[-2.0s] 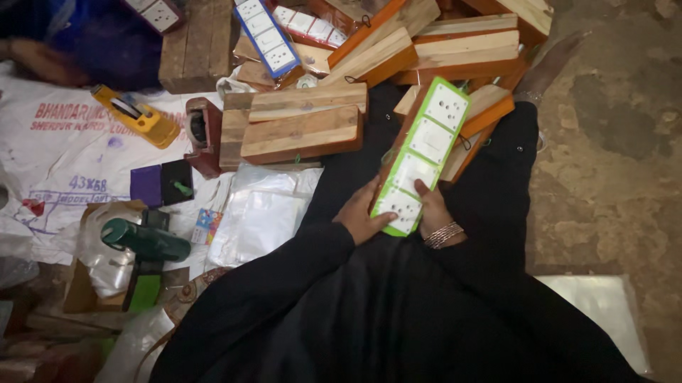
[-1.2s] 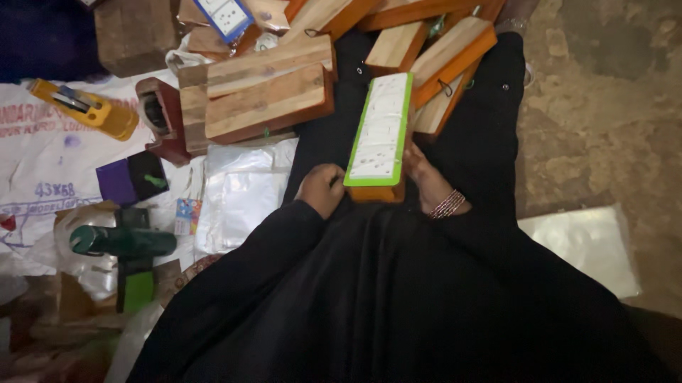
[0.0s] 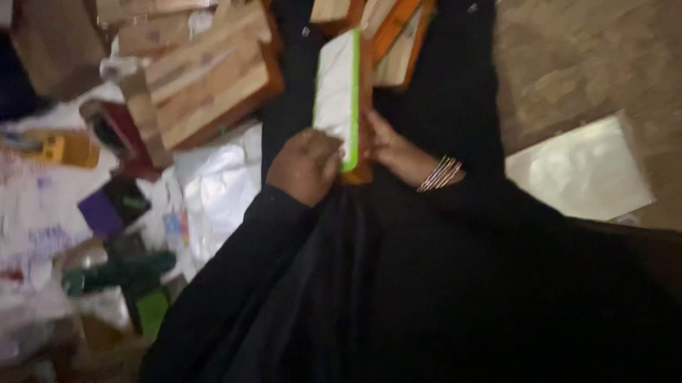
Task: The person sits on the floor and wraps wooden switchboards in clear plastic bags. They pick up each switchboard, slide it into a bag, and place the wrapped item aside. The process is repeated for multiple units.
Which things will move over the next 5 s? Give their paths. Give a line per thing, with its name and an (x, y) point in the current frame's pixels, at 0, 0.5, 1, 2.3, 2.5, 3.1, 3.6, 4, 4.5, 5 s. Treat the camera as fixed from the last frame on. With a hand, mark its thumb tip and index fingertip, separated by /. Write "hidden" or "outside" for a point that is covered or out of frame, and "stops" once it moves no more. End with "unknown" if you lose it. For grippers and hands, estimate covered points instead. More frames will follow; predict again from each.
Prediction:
green-edged wooden switchboard in clear plastic: (343, 104) (345, 68) (346, 61) (367, 65) (368, 66) (368, 55) (367, 54) (368, 52) (367, 52) (390, 33)
left hand: (334, 156)/(335, 146) (337, 115)/(329, 108) (329, 117)/(326, 114) (329, 138)/(328, 134) (331, 146)/(328, 140) (335, 133)/(332, 132) (337, 130)/(333, 128) (342, 122)/(338, 119) (327, 98)/(342, 117) (368, 82)/(394, 81)
right hand: (364, 152)/(364, 109) (357, 134)/(348, 89) (359, 128)/(363, 120) (398, 142)/(397, 135) (397, 143)/(399, 136) (396, 113)/(394, 111) (397, 120)/(395, 116) (386, 123)/(390, 111) (402, 83)/(406, 83) (440, 94)/(449, 84)

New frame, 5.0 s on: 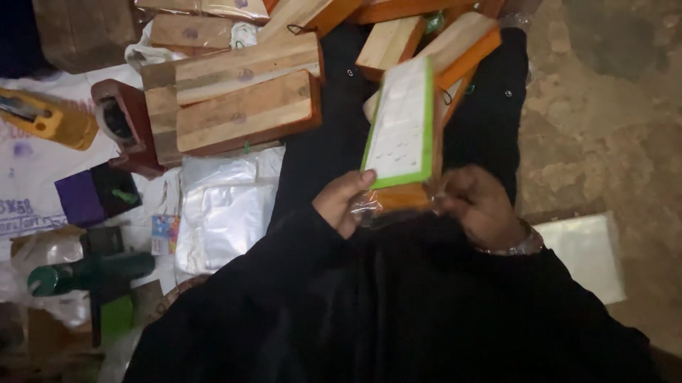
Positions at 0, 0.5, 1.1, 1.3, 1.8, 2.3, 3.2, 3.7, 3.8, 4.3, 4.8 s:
green-edged wooden switchboard in clear plastic: (403, 133) (281, 36) outside (229, 11) hidden hidden outside stops
green-edged wooden switchboard: (248, 113) (248, 113) (248, 113) (248, 113) (248, 113) (238, 119) (417, 172) (380, 185) (378, 178) (380, 190) (381, 186)
left hand: (371, 171)/(396, 169) (266, 100)/(274, 75) (229, 15)/(222, 9) (231, 27)/(223, 19) (316, 156)/(294, 112) (300, 136)/(290, 65) (413, 200)/(381, 118) (365, 225)/(343, 162) (352, 224)/(336, 171) (236, 215)/(219, 206) (225, 212)/(219, 210)
right hand: (440, 202)/(449, 195) (392, 221)/(384, 198) (398, 227)/(382, 217) (399, 231)/(389, 222) (396, 208)/(397, 186) (390, 207)/(391, 176) (373, 181)/(387, 136) (397, 172)/(397, 130) (398, 177)/(398, 135) (423, 184)/(410, 147) (424, 181)/(416, 149)

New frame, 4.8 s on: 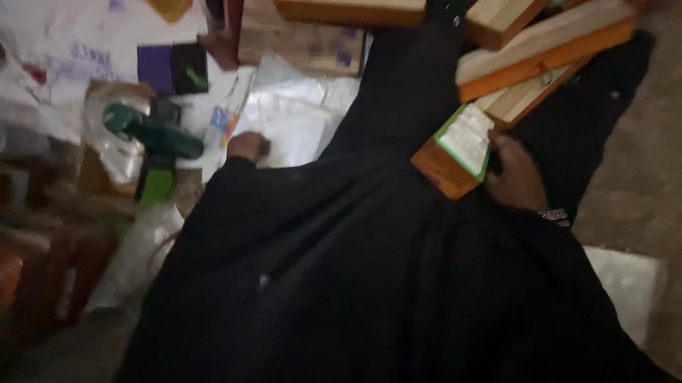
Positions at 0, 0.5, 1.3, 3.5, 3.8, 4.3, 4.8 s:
green-edged wooden switchboard: (455, 151) (451, 146) (448, 145) (451, 134) (455, 136) (474, 144) (474, 144)
clear plastic bag: hidden hidden hidden hidden hidden (281, 124) (390, 124)
left hand: (276, 141)/(270, 138) (272, 136)/(273, 137) (268, 128)/(264, 132) (259, 129)/(250, 129) (257, 125)/(249, 124) (222, 115)/(221, 116) (324, 116)/(331, 111)
right hand: (486, 171)/(491, 135) (483, 169)/(483, 135) (479, 167)/(478, 132) (459, 153)/(459, 124) (461, 157)/(463, 126) (542, 147)/(551, 130) (678, 182)/outside

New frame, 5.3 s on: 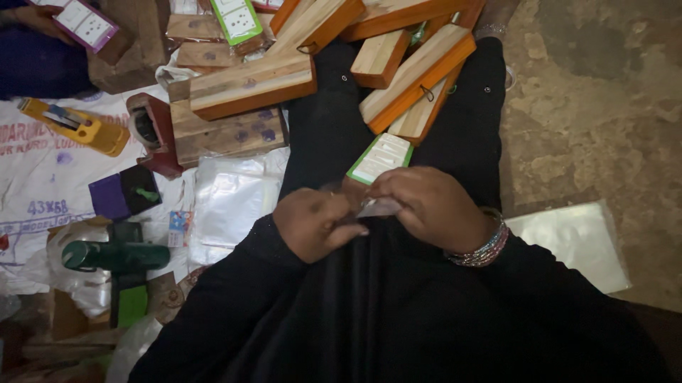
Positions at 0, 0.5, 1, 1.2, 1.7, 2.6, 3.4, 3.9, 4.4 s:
clear plastic bag: (375, 205) (373, 163) (347, 159) (374, 146) (419, 176) (401, 190) (433, 187) (425, 242) (419, 212)
left hand: (361, 234)/(349, 219) (269, 186)/(266, 185) (247, 155)/(242, 171) (291, 168)/(296, 172) (369, 217)/(367, 204) (358, 207)/(357, 208) (359, 259)/(355, 260) (347, 233)/(351, 247) (359, 202)/(364, 203)
right hand: (392, 202)/(380, 192) (491, 126)/(477, 130) (465, 136)/(470, 130) (441, 156)/(464, 117) (391, 197)/(398, 190) (390, 197)/(382, 202) (405, 183)/(397, 209) (490, 244)/(479, 247) (428, 193)/(414, 183)

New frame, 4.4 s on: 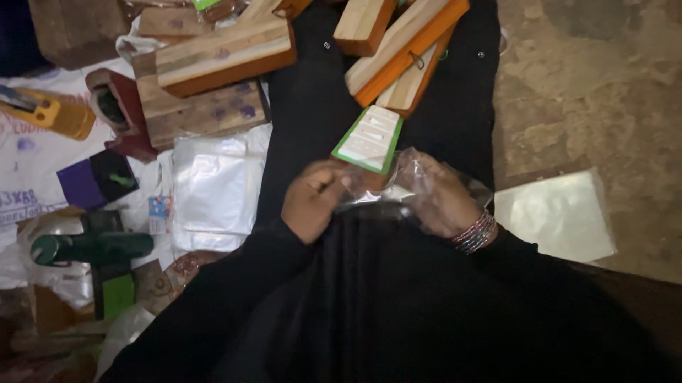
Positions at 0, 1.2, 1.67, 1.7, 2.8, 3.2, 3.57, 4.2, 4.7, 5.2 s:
green-edged wooden switchboard: (368, 146) (398, 94) (336, 97) (335, 97) (311, 124) (318, 145) (322, 150) (320, 151) (310, 175) (319, 172)
clear plastic bag: (410, 189) (410, 188) (345, 175) (344, 178) (321, 184) (321, 180) (330, 176) (325, 168) (320, 186) (326, 187)
left hand: (346, 180)/(352, 181) (359, 160)/(363, 150) (288, 175)/(281, 176) (285, 185)/(278, 185) (247, 132)/(246, 130) (254, 131)/(254, 134) (257, 131)/(259, 136) (256, 132)/(261, 142) (256, 146)/(257, 156) (265, 148)/(260, 154)
right hand: (419, 168)/(404, 158) (444, 148)/(447, 162) (387, 147)/(386, 150) (387, 148)/(383, 150) (381, 140)/(372, 149) (376, 133)/(377, 137) (376, 129)/(378, 131) (379, 139)/(376, 137) (372, 158)/(373, 157) (355, 167)/(359, 161)

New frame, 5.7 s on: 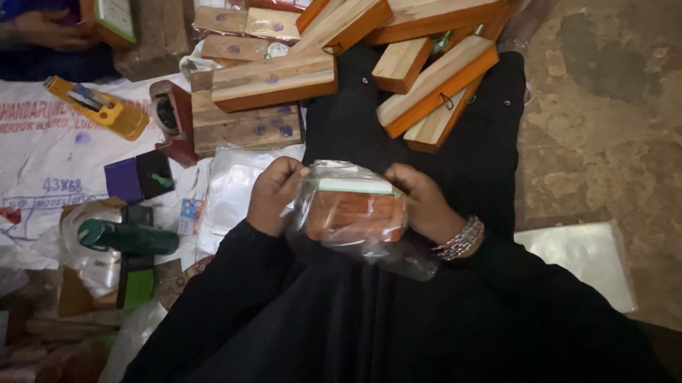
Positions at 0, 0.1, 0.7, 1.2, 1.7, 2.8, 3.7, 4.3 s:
green-edged wooden switchboard: (355, 206) (363, 206) (373, 218) (375, 234) (377, 232) (380, 230) (393, 220) (406, 213)
clear plastic bag: (360, 217) (370, 213) (380, 233) (382, 248) (384, 247) (387, 242) (401, 231) (414, 225)
left hand: (309, 172)/(309, 179) (311, 177)/(313, 184) (315, 193)/(316, 194) (320, 212)/(318, 214) (319, 220)/(321, 220) (320, 213)/(320, 215) (332, 209)/(331, 207) (339, 204)/(338, 204)
right hand: (380, 193)/(381, 193) (379, 188)/(378, 191) (382, 194)/(385, 191) (394, 210)/(394, 206) (400, 221)/(394, 207) (393, 203)/(389, 202) (408, 203)/(402, 198) (416, 196)/(413, 192)

